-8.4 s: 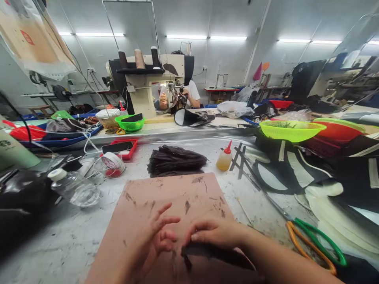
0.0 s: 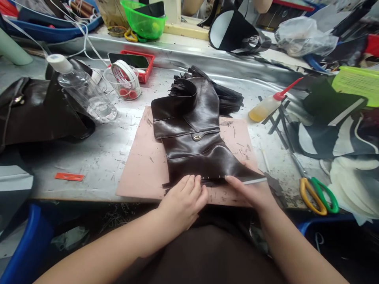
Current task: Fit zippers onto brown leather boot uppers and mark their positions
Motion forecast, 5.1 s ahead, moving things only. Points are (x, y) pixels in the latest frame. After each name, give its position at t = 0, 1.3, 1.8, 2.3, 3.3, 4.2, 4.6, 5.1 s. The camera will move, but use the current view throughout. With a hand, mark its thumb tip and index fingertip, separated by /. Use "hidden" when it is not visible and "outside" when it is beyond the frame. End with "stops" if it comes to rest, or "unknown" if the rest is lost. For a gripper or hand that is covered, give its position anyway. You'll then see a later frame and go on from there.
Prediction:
brown leather boot upper with buckle: (192, 138) (192, 130) (192, 127) (190, 129) (189, 128) (196, 128) (197, 127) (203, 128)
dark zipper: (212, 183) (201, 177) (198, 175) (199, 174) (195, 176) (200, 176) (201, 176) (206, 176)
scissors with yellow and green handles: (312, 188) (312, 188) (312, 188) (302, 212) (260, 216) (300, 181) stops
small dark zipper offcut: hidden hidden hidden hidden (251, 164) (251, 164) (249, 163) (276, 176)
left hand: (200, 213)/(205, 188) (232, 204)/(236, 175) (236, 201)/(228, 176) (237, 203)/(232, 172) (235, 204)/(231, 174) (232, 191)/(233, 172) (230, 188)/(233, 171) (237, 183)/(237, 171)
right hand: (222, 175)/(225, 170) (242, 168)/(241, 166) (279, 178)/(273, 173) (294, 206)/(296, 186) (260, 202)/(255, 213) (270, 168)/(263, 162) (262, 174)/(247, 169) (284, 183)/(282, 174)

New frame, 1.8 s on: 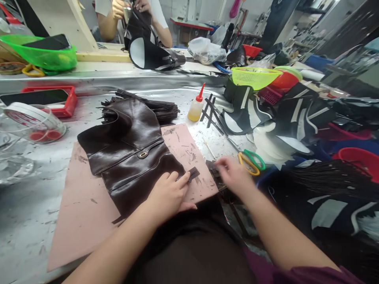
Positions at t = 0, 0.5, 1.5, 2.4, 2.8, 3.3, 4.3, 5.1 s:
brown leather boot upper with buckle: (133, 154) (131, 157) (130, 157) (134, 155) (135, 155) (138, 154) (139, 159) (138, 160)
dark zipper: (155, 198) (155, 197) (153, 201) (154, 200) (155, 199) (158, 197) (150, 207) (150, 208)
scissors with yellow and green handles: (246, 158) (246, 188) (219, 212) (249, 160) stops
small dark zipper offcut: hidden hidden (198, 166) (198, 166) (197, 165) (220, 167) hidden hidden
left hand: (195, 207)/(184, 185) (194, 209)/(186, 180) (193, 210)/(186, 182) (188, 199)/(186, 180) (186, 197)/(185, 179) (188, 190)/(188, 178) (188, 183)/(188, 184) (189, 187)/(190, 187)
right hand: (222, 168)/(218, 165) (237, 187)/(235, 169) (203, 202)/(209, 211) (211, 164)/(206, 160) (207, 172)/(195, 172) (225, 171)/(222, 165) (193, 180)/(192, 183) (197, 182)/(194, 187)

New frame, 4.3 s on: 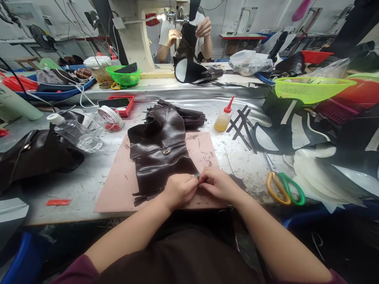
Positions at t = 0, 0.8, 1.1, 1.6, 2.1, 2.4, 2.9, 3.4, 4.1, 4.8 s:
brown leather boot upper with buckle: (161, 152) (160, 153) (159, 153) (157, 155) (144, 158) (127, 159) (101, 196) (145, 188) (161, 202) (163, 207)
dark zipper: (161, 192) (161, 193) (160, 194) (156, 193) (153, 191) (131, 191) (134, 172) (137, 158) (165, 179) (171, 181)
left hand: (197, 183)/(197, 185) (196, 187)/(198, 188) (196, 189)/(197, 191) (188, 196)/(195, 191) (134, 183)/(135, 185) (106, 187)/(113, 180) outside (123, 164)/(125, 161) (130, 180)/(134, 184) (134, 181)/(140, 182)
right hand: (203, 183)/(200, 185) (205, 186)/(201, 188) (204, 187)/(201, 192) (226, 213)/(227, 228) (150, 148)/(153, 151) (144, 144)/(152, 147) unknown

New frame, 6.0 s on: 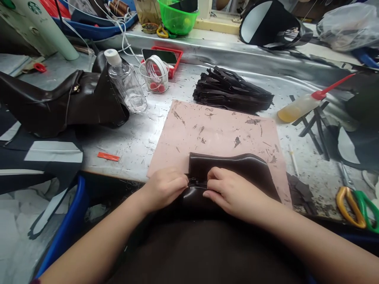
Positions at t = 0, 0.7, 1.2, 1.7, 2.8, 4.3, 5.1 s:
dark zipper: (203, 183) (199, 183) (199, 184) (196, 180) (196, 180) (194, 178) (195, 176)
left hand: (187, 186)/(188, 192) (180, 196)/(177, 201) (183, 191)/(178, 195) (180, 191)/(187, 188) (180, 193)/(185, 193) (174, 187)/(183, 188) (182, 207)/(190, 196)
right hand: (205, 191)/(208, 195) (206, 192)/(211, 198) (206, 192)/(211, 198) (201, 185)/(208, 189) (202, 189)/(208, 194) (200, 182)/(208, 189) (200, 180)/(206, 186)

